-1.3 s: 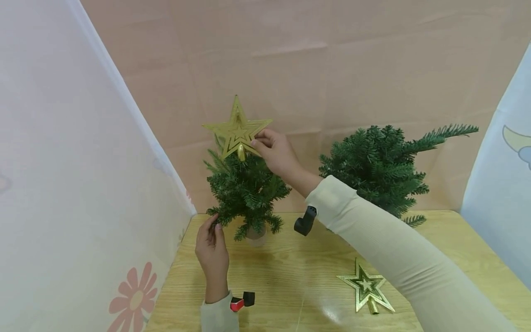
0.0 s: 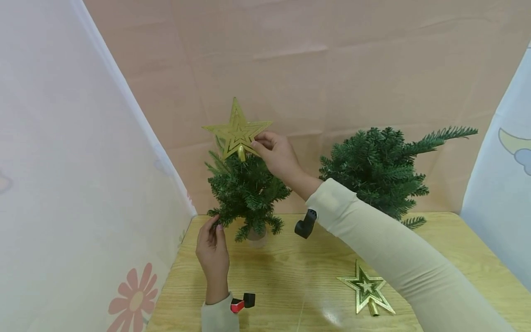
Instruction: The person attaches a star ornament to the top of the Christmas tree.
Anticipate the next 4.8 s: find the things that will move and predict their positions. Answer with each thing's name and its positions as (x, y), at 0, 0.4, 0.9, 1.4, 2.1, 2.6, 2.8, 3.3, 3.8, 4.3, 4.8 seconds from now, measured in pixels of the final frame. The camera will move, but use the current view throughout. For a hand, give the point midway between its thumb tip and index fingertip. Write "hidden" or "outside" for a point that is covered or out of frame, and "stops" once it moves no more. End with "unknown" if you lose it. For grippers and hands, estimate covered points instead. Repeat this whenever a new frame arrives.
left hand: (221, 223) (221, 223) (221, 223) (220, 224) (231, 224) (268, 224) (274, 226) (293, 226) (315, 227) (331, 222) (337, 219)
right hand: (254, 141) (253, 140) (257, 137) (269, 138) (289, 158) (317, 201) (325, 216) (353, 241) (382, 262) (400, 269) (398, 279)

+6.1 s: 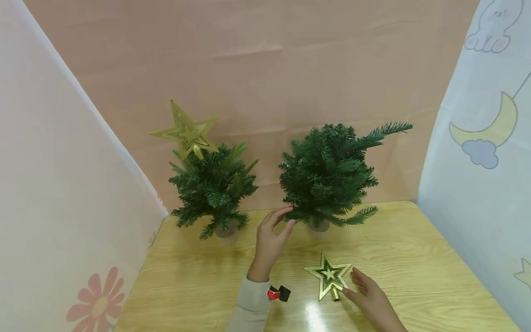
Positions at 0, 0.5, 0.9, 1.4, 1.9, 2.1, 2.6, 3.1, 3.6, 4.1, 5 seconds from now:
gold star tree topper: (329, 274) (329, 274) (328, 274) (329, 274) (330, 276) (330, 276) (332, 276) (332, 281) (337, 277) (344, 272) (349, 269)
right hand: (354, 282) (352, 282) (343, 282) (344, 283) (344, 289) (344, 288) (345, 287) (347, 287) (354, 285) (365, 284) (369, 284)

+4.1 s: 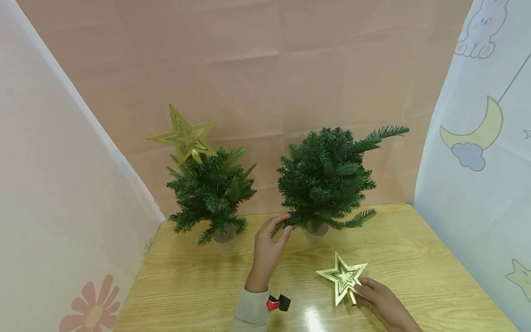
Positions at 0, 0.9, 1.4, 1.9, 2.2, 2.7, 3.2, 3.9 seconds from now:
gold star tree topper: (344, 276) (348, 272) (350, 267) (359, 260) (362, 256) (368, 254) (371, 249) (361, 236)
right hand: (364, 288) (369, 287) (365, 282) (373, 277) (378, 276) (384, 277) (385, 271) (372, 252)

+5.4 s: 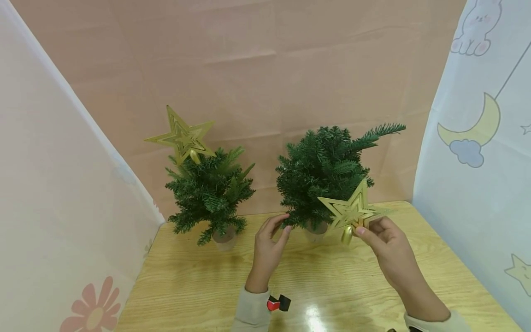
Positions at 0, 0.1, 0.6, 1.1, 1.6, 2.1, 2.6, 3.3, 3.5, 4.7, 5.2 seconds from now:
gold star tree topper: (353, 214) (353, 213) (351, 204) (351, 195) (348, 187) (350, 175) (352, 158) (347, 141) (347, 134) (337, 109) (327, 110)
right hand: (364, 227) (364, 227) (363, 212) (364, 202) (363, 187) (367, 179) (367, 162) (363, 143) (361, 138) (350, 114) (344, 113)

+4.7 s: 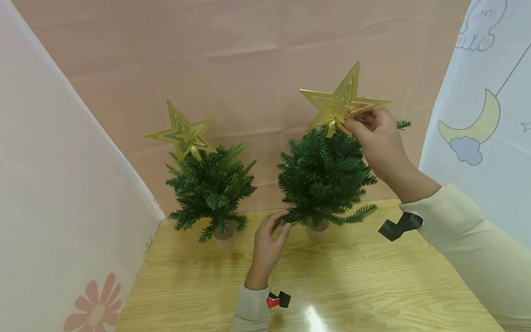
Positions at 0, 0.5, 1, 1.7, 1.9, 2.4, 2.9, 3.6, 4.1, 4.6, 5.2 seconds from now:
gold star tree topper: (341, 105) (331, 106) (326, 111) (326, 114) (325, 115) (324, 118) (322, 123) stops
right hand: (354, 110) (348, 109) (341, 114) (341, 118) (340, 119) (339, 124) (338, 128) (337, 131) (338, 134) (339, 130) (340, 127)

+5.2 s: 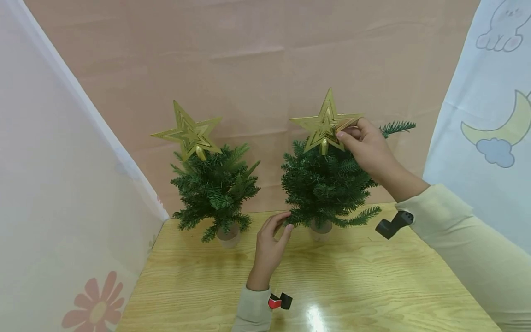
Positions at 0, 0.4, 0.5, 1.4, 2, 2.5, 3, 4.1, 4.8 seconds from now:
right hand: (344, 129) (343, 128) (344, 128) (346, 128) (343, 127) (351, 115) (353, 113) (349, 116) (347, 115)

